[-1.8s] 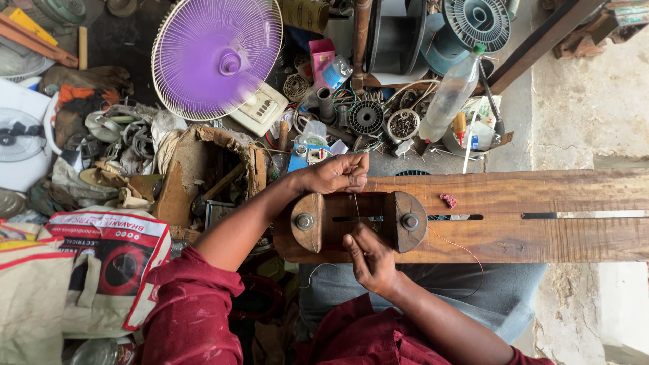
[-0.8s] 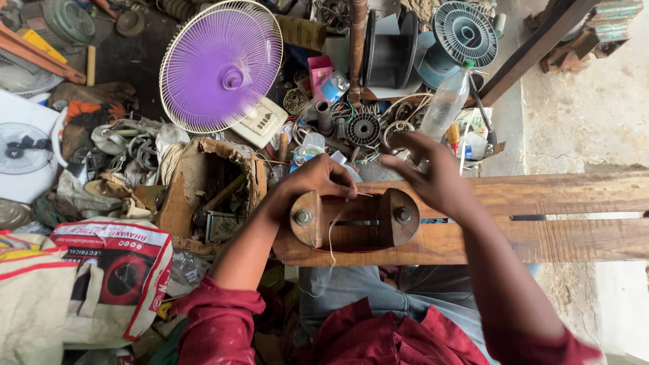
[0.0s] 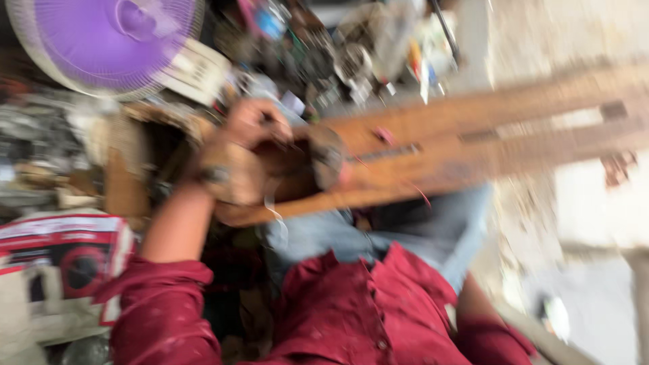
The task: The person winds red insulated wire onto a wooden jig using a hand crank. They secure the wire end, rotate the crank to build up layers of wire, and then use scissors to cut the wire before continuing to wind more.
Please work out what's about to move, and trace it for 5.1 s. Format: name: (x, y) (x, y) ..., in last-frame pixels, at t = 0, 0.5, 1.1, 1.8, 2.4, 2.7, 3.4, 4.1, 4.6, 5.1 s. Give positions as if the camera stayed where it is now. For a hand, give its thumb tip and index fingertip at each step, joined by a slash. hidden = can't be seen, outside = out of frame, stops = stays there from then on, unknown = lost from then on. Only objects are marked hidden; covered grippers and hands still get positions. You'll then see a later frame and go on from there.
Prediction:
large metal scissors: hidden (437, 225) (432, 238) (511, 243) (460, 185) (436, 132) (411, 107) (402, 99) (368, 109) (348, 123)
white string: (271, 205) (274, 219) (274, 219) (274, 219) (274, 219) (274, 219) (279, 195) (273, 185) (275, 179) (282, 176)
right hand: (438, 228)/(442, 220) (442, 264)/(445, 263) (424, 246)/(438, 245) (488, 241)/(493, 238) (426, 231)/(473, 178) (433, 186)/(450, 142) (418, 151)/(407, 104) (420, 136)/(406, 100) (384, 143)/(374, 109) (371, 144)/(364, 125)

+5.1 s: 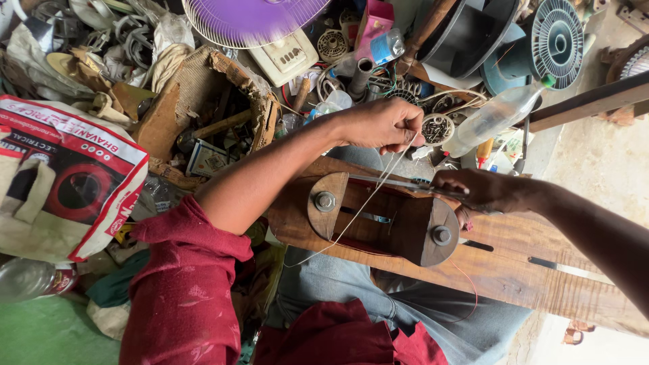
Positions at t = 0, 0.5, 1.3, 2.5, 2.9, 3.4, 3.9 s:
left hand: (421, 141)/(407, 141) (420, 140)/(408, 141) (423, 146)/(409, 143) (387, 176)/(387, 169) (390, 175)/(389, 168) (394, 180)/(393, 172) (389, 174)/(387, 166)

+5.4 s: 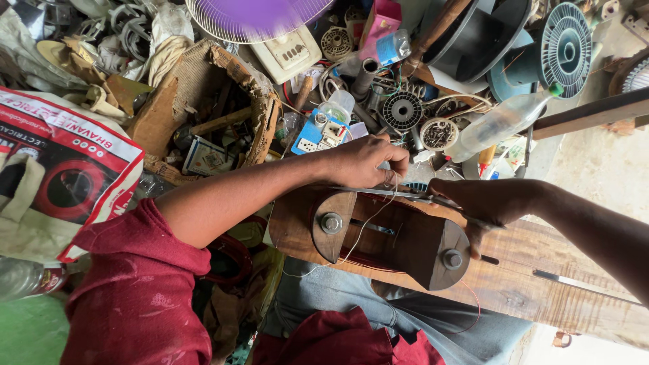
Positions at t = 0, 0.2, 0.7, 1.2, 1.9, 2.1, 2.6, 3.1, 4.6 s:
large metal scissors: (426, 199) (427, 200) (427, 200) (427, 201) (426, 198) (426, 200) (423, 198) (442, 191) hidden
white string: (361, 231) (360, 230) (361, 229) (361, 229) (363, 227) (360, 227) (361, 228) (361, 214) (203, 230)
left hand: (397, 184)/(394, 176) (393, 182)/(390, 174) (404, 183)/(400, 182) (403, 185)/(397, 182) (405, 182)/(402, 179) (406, 182)/(402, 181) (407, 185)/(402, 182) (412, 137)/(408, 139) (162, 148)/(159, 140)
right hand: (467, 251)/(430, 191) (466, 254)/(434, 204) (476, 244)/(431, 205) (466, 251)/(432, 202) (463, 235)/(429, 191) (462, 244)/(426, 200) (465, 244)/(434, 198) (465, 254)/(448, 197) (532, 296)/(550, 310)

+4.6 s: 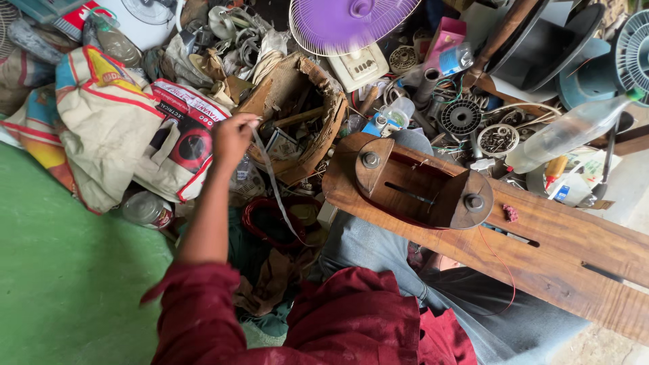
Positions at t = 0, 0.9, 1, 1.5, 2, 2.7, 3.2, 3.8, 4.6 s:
slotted wooden winding jig: (497, 229) (507, 242) (509, 243) (527, 244) (527, 244) (527, 244) (527, 244) (527, 244) (515, 237)
red insulated wire coil: (408, 222) (384, 214) (387, 214) (415, 207) (415, 207) (415, 207) (415, 207) (415, 207) (379, 213)
small pink thread bundle: (510, 213) (510, 213) (510, 213) (510, 213) (506, 227) (467, 219) (488, 245) (467, 256) hidden
left hand: (257, 120)/(256, 114) (320, 169)/(319, 157) (318, 168)/(321, 158) (327, 163)/(325, 149) (454, 252)/(458, 232) (429, 234)/(430, 219) (440, 268)/(447, 243) (463, 261)/(471, 238) (293, 173)/(320, 160)
right hand: (598, 317)/(622, 338) outside outside (531, 252)/(542, 238) (510, 228)/(515, 220) (466, 219)/(468, 211) (492, 248)/(496, 241) (471, 262)/(473, 254) (558, 183)/(566, 173)

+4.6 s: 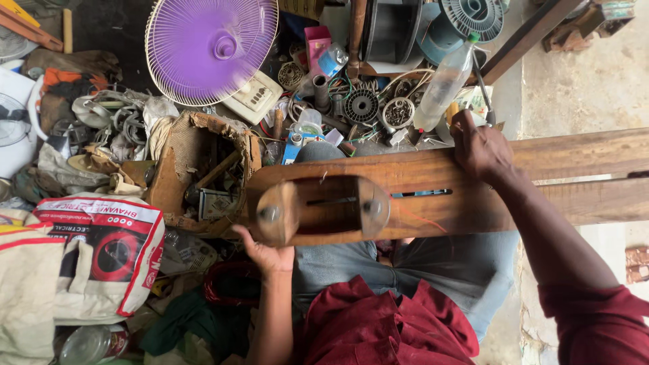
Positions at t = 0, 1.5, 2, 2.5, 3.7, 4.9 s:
slotted wooden winding jig: (446, 193) (290, 154) (293, 87) (331, 73) (349, 71) (355, 78)
red insulated wire coil: (324, 233) (265, 161) (303, 73) (347, 18) (365, 52) (380, 54)
left hand: (231, 232)/(254, 204) (194, 199)/(152, 135) (290, 35)/outside outside (394, 41)/outside (408, 36)/outside
right hand: (455, 132)/(457, 121) (359, 103)/(359, 101) (381, 88)/(380, 77) (396, 97)/(397, 92) (394, 99)/(385, 111) (398, 111)/(397, 114)

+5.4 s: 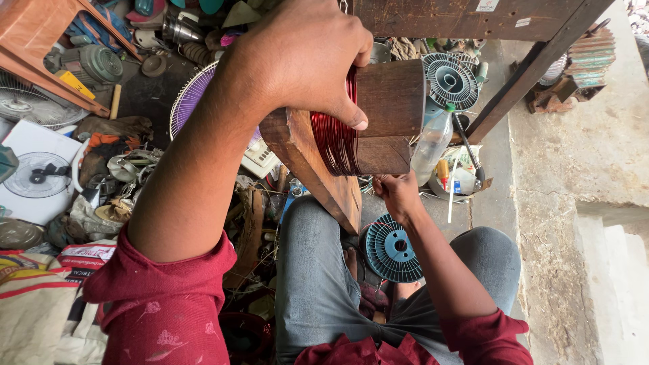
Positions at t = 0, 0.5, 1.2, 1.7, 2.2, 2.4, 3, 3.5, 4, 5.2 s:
slotted wooden winding jig: (322, 152) (324, 158) (305, 191) (320, 167) (315, 173) (324, 172) (313, 156) (313, 180) (320, 161) (297, 185)
red insulated wire coil: (336, 137) (339, 144) (328, 166) (347, 142) (346, 147) (367, 151) (352, 137) (373, 175) (366, 144) (370, 182)
left hand: (357, 125)/(350, 59) (360, 133)/(359, 72) (158, 71)/(276, 126) (238, 5)/(302, 76) (266, 19)/(317, 80) (286, 39)/(329, 88) (266, 16)/(318, 78) (270, 89)/(325, 131) (287, 31)/(332, 87) (262, 112)/(314, 145)
right hand: (376, 173)/(374, 175) (375, 185)/(373, 180) (367, 211)/(365, 206) (379, 218)/(377, 216) (414, 210)/(403, 194) (429, 50)/(425, 33) (417, 307)/(408, 296) (413, 129)/(401, 117) (453, 245)/(426, 230) (392, 189)/(385, 180)

